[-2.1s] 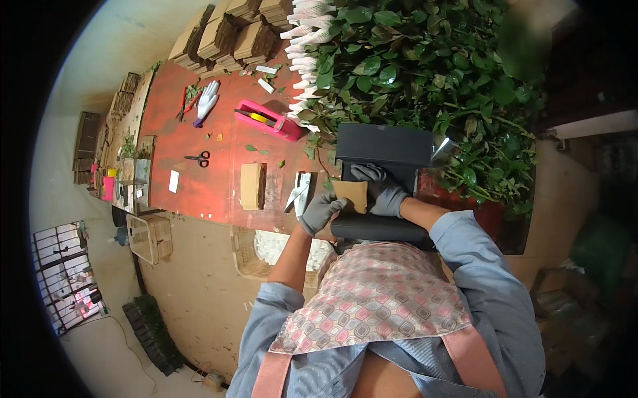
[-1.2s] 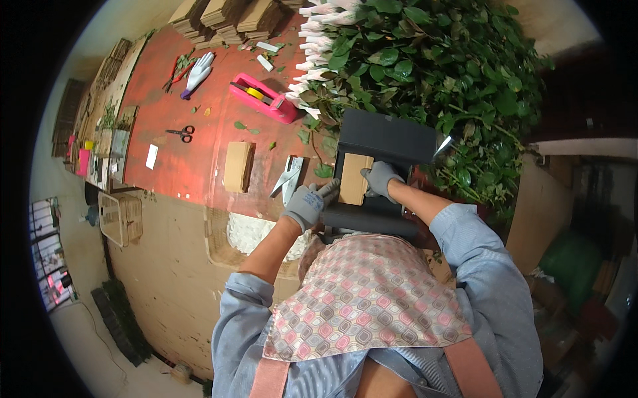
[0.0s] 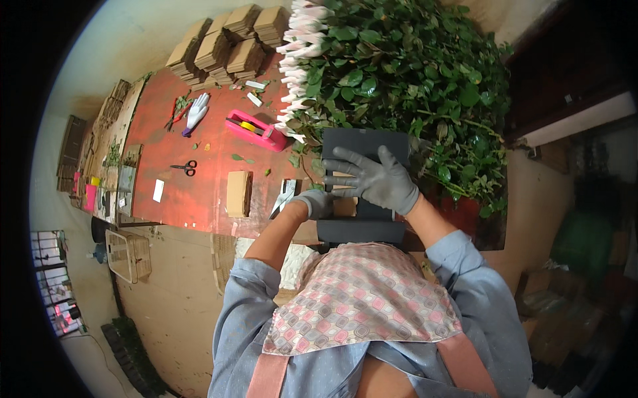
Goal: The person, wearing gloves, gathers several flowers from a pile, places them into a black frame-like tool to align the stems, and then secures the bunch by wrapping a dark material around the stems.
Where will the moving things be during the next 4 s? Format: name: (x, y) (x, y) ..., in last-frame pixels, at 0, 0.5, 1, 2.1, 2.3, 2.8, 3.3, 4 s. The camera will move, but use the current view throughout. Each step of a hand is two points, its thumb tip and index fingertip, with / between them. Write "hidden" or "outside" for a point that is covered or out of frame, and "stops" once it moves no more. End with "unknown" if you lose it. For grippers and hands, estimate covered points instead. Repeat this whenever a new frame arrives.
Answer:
left hand: (333, 208)/(337, 202) (369, 197)/(347, 180) (317, 151)/(311, 143) (316, 134)/(307, 125) (306, 147)/(296, 132) (353, 189)/(338, 185) (235, 182)/(219, 149) (170, 165)/(187, 140)
right hand: (386, 144)/(336, 155) (350, 88)/(348, 81) (314, 79)/(311, 77) (251, 65)/(256, 43) (286, 11)/(299, 5) (313, 20)/outside (272, 132)/(292, 105) (227, 236)/(212, 230)

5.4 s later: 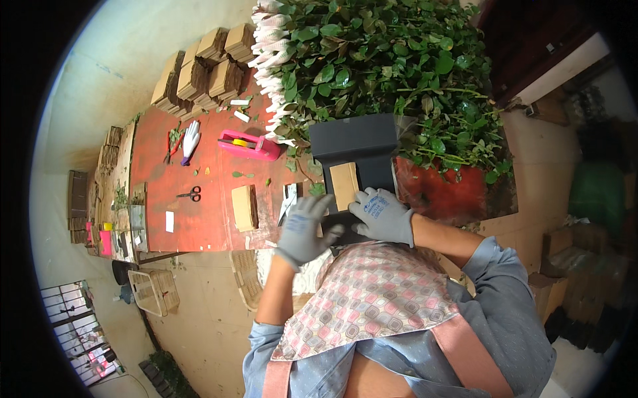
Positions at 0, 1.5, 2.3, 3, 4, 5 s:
pink rose with leafy stem: hidden hidden hidden hidden (395, 76) (408, 183)
left hand: (341, 230)/(330, 197) (338, 199)/(336, 187) (341, 207)/(339, 191) (351, 233)/(353, 207) (356, 225)/(349, 211) (355, 231)/(350, 217)
right hand: (358, 228)/(357, 212) (350, 199)/(342, 176) (351, 199)/(343, 173) (350, 197)/(335, 171) (389, 79)/(386, 70) (432, 187)/(430, 180)

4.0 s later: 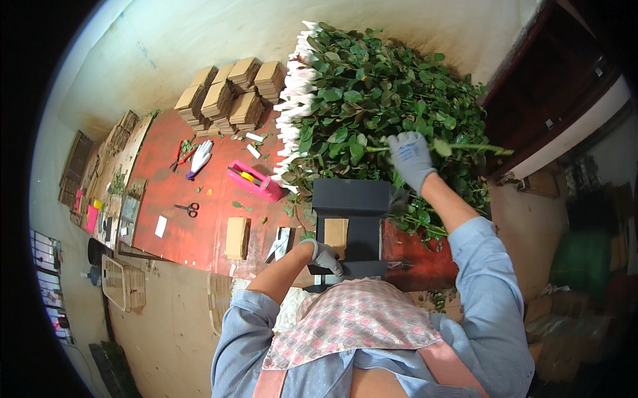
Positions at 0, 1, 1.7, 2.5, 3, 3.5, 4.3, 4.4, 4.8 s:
pink rose with leafy stem: (401, 149) (392, 248) (367, 260) (354, 259) (353, 258) (383, 252) (387, 261) (389, 259) (383, 258)
white mesh bud sleeve: hidden (326, 240) (313, 260) (299, 257) hidden hidden hidden hidden hidden
left hand: (338, 276)/(334, 262) (336, 281)/(334, 268) (326, 264)/(332, 260) (288, 262)/(284, 262) (267, 294)/(254, 278) (336, 277)/(338, 264) (327, 271)/(333, 263) stops
right hand: (395, 151)/(394, 142) (414, 253)/(414, 247) (340, 259)/(335, 255) (344, 258)/(336, 253) (342, 257)/(341, 256) (337, 259)/(333, 255) (399, 177)/(395, 172) (402, 159)/(397, 153) (387, 156)/(382, 140)

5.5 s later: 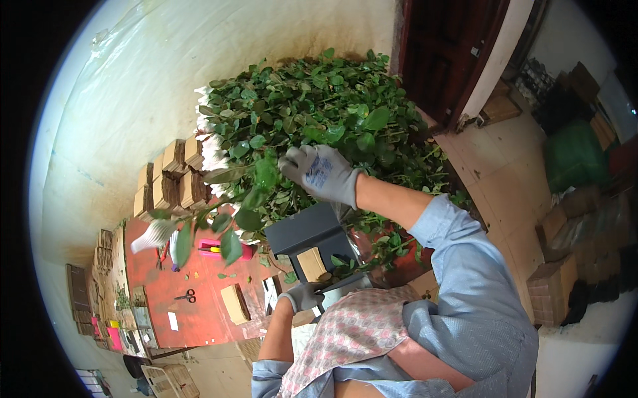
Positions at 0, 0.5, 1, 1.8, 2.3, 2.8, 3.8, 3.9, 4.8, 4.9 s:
pink rose with leafy stem: (367, 265) (360, 270) (348, 277) (330, 288) stops
pink rose with leafy stem: (274, 169) (367, 243) (364, 254) (364, 260) (359, 259) (365, 270) (350, 271) (352, 270) stops
pink rose with leafy stem: hidden hidden hidden hidden hidden hidden (277, 139) (284, 140) (370, 238) (374, 240)
white mesh bud sleeve: (153, 236) (297, 271) (308, 270) (314, 288) (262, 319) (259, 330) stops
white mesh bud sleeve: hidden hidden hidden hidden hidden hidden (216, 176) (218, 181) (307, 265) (312, 269)
left hand: (323, 299)/(325, 286) (322, 301)/(322, 295) (325, 301)/(327, 291) (305, 287)/(303, 284) (315, 309)/(307, 288) (324, 307)/(322, 287) (324, 305)/(322, 284) stops
right hand: (296, 175)/(287, 164) (376, 243)/(376, 242) (324, 270)/(318, 263) (328, 275)/(322, 273) (329, 279)/(321, 277) (336, 267)/(331, 259) (275, 147)/(271, 142) (277, 142)/(270, 135) (363, 247)/(359, 244) (364, 247)/(361, 245)

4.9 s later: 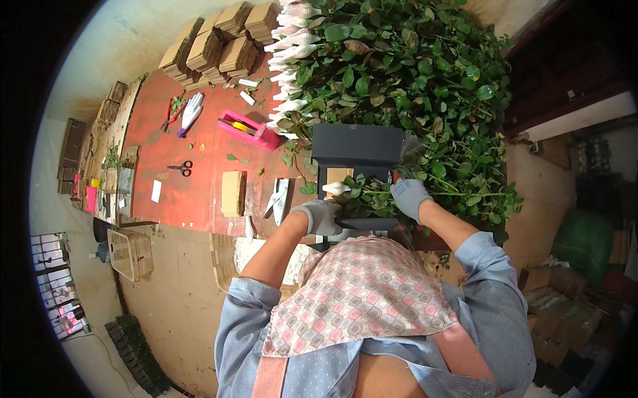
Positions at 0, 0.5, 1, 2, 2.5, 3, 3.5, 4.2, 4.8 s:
pink rose with leafy stem: (379, 206) (369, 208) (358, 210) hidden hidden (362, 207) (378, 210) (381, 206) (373, 207)
pink rose with leafy stem: (413, 192) (408, 193) (411, 193) (406, 195) (407, 196) (423, 195) (419, 207) (416, 204) (402, 197)
left hand: (337, 229)/(339, 213) (340, 230)/(342, 210) (321, 193)/(321, 189) (332, 239)/(334, 203) (340, 237)/(344, 208) (330, 233)/(339, 197) stops
right hand: (400, 194)/(398, 189) (347, 191)/(343, 185) (351, 192)/(342, 185) (339, 194)/(339, 188) (339, 191)/(339, 190) (375, 188)/(373, 181) (400, 187)/(404, 190) (412, 153)/(406, 161) (415, 124)/(409, 125)

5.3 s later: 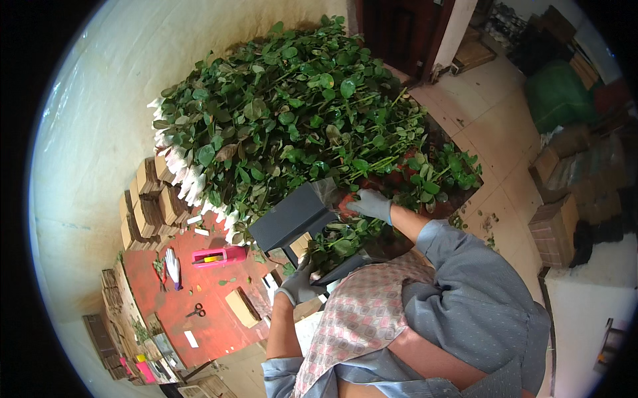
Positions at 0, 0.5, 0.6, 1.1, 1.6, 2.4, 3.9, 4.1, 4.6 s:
pink rose with leafy stem: (351, 245) (348, 246) (349, 243) (350, 242) (347, 245) (363, 233) (333, 255) stops
pink rose with leafy stem: (377, 219) (372, 219) (373, 209) (371, 206) (358, 227) (376, 201) (322, 253) stops
pink rose with leafy stem: hidden hidden hidden hidden (249, 102) (293, 61) (358, 211) stops
white mesh bud sleeve: hidden hidden hidden hidden (178, 157) (213, 124) (296, 254) (298, 253) (272, 309)
left hand: (325, 290)/(316, 261) (326, 292)/(318, 261) (327, 291)/(318, 260) (328, 289)/(318, 260) (327, 284)/(321, 260) (326, 283)/(317, 277) (299, 258)/(295, 249) (297, 256)/(296, 248) (265, 312)/(264, 316)
right hand: (349, 205)/(360, 198) (335, 156)/(334, 148) (340, 159)/(335, 154) (345, 152)/(349, 144) (239, 116)/(236, 111) (319, 57)/(312, 57) (314, 244)/(307, 240) (313, 242)/(303, 237) (318, 239)/(303, 237)

